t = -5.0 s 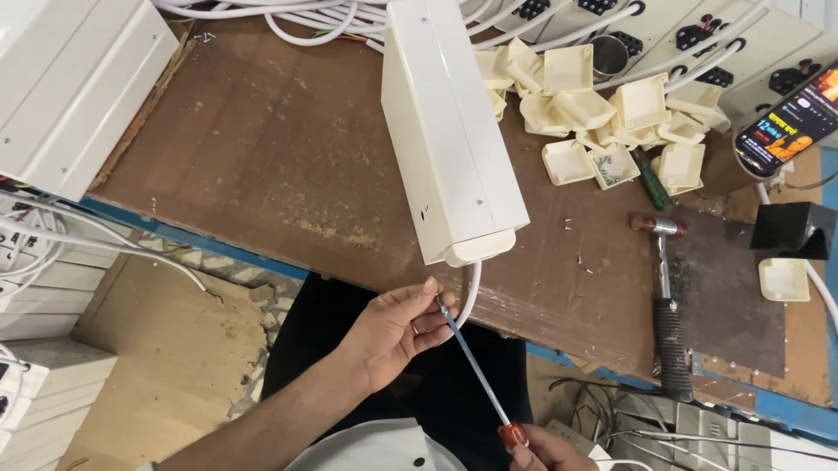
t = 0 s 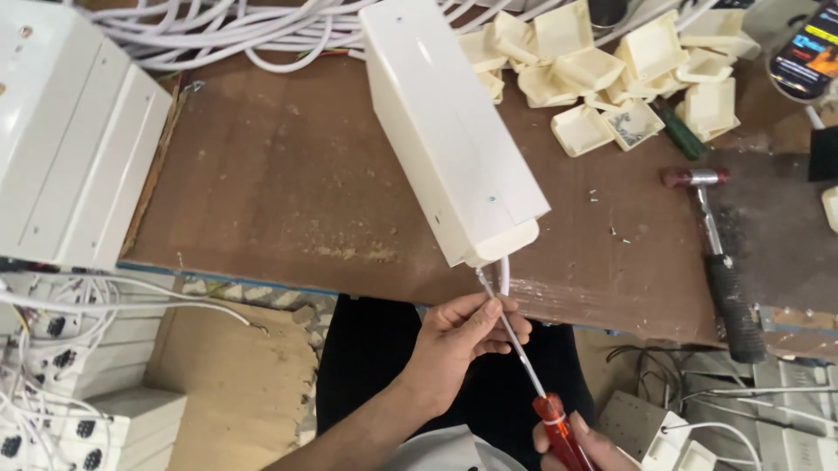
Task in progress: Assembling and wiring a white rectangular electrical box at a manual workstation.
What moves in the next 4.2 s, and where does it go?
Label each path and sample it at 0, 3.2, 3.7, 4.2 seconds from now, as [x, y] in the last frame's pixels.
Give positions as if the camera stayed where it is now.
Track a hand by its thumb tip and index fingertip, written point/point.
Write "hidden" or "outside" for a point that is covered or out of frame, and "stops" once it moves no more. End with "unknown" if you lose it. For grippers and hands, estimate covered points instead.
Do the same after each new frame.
red-handled screwdriver: [533, 377] [500, 358] [497, 355] [550, 354]
left hand: [491, 305]/[515, 310] [486, 282]/[503, 286] [486, 280]/[501, 286] [526, 288]/[547, 292]
right hand: [575, 417]/[537, 442] [536, 408]/[518, 408] [538, 393]/[514, 394] [574, 419]/[576, 393]

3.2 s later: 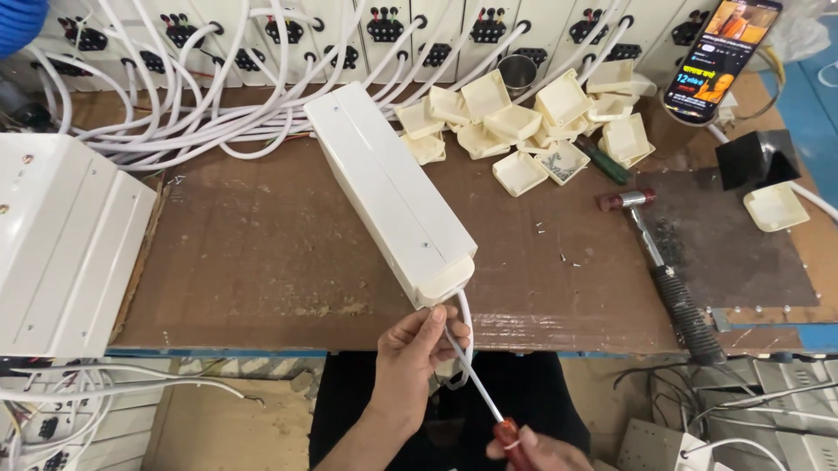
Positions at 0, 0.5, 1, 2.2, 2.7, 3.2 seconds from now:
red-handled screwdriver: [483, 392] [480, 390] [531, 382] [532, 367] stops
left hand: [438, 311]/[456, 313] [438, 309]/[455, 313] [470, 309]/[491, 311] [468, 291]/[489, 293] stops
right hand: [524, 438]/[508, 442] [524, 422]/[503, 429] [564, 444]/[562, 417] [563, 416]/[556, 404] [571, 416]/[569, 394] [556, 425]/[564, 391]

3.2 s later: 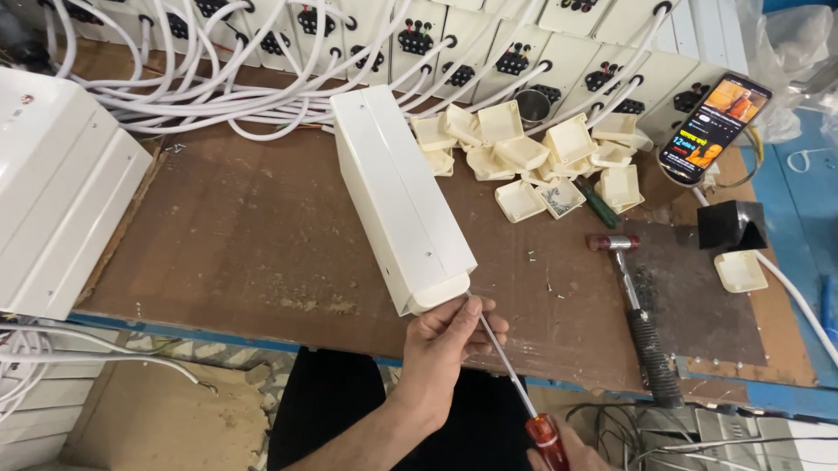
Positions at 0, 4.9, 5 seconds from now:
left hand: [475, 304]/[493, 310] [404, 94]/[364, 64] [402, 105]/[356, 86]

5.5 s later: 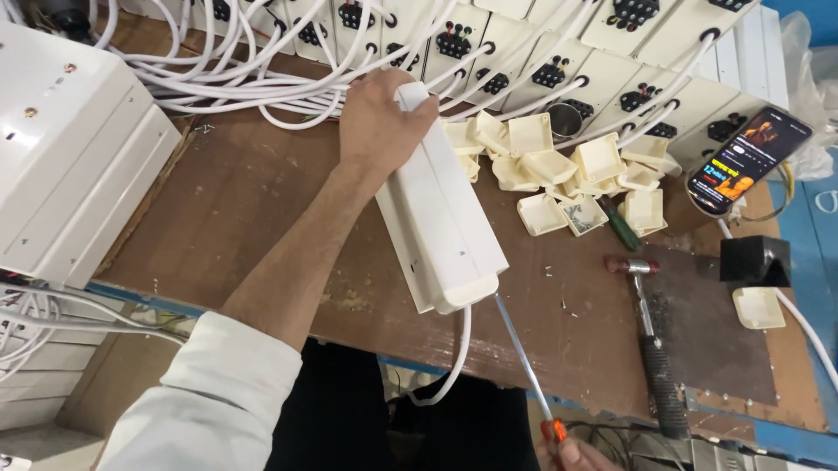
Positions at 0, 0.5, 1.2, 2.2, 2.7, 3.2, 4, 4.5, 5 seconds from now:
red-handled screwdriver: [536, 383] [481, 390] [486, 390] [485, 394] [478, 393] stops
left hand: [431, 104]/[410, 81] [418, 85]/[399, 73] [411, 87]/[395, 74] [410, 93]/[394, 80] [402, 88]/[386, 75] [398, 92]/[387, 79] stops
right hand: [569, 440]/[548, 449] [520, 433]/[505, 438] [511, 441]/[508, 433] [516, 430]/[503, 433] [504, 439]/[493, 438] [490, 449]/[493, 431] [484, 442]/[494, 417] [488, 439]/[508, 415] [494, 438]/[509, 429]

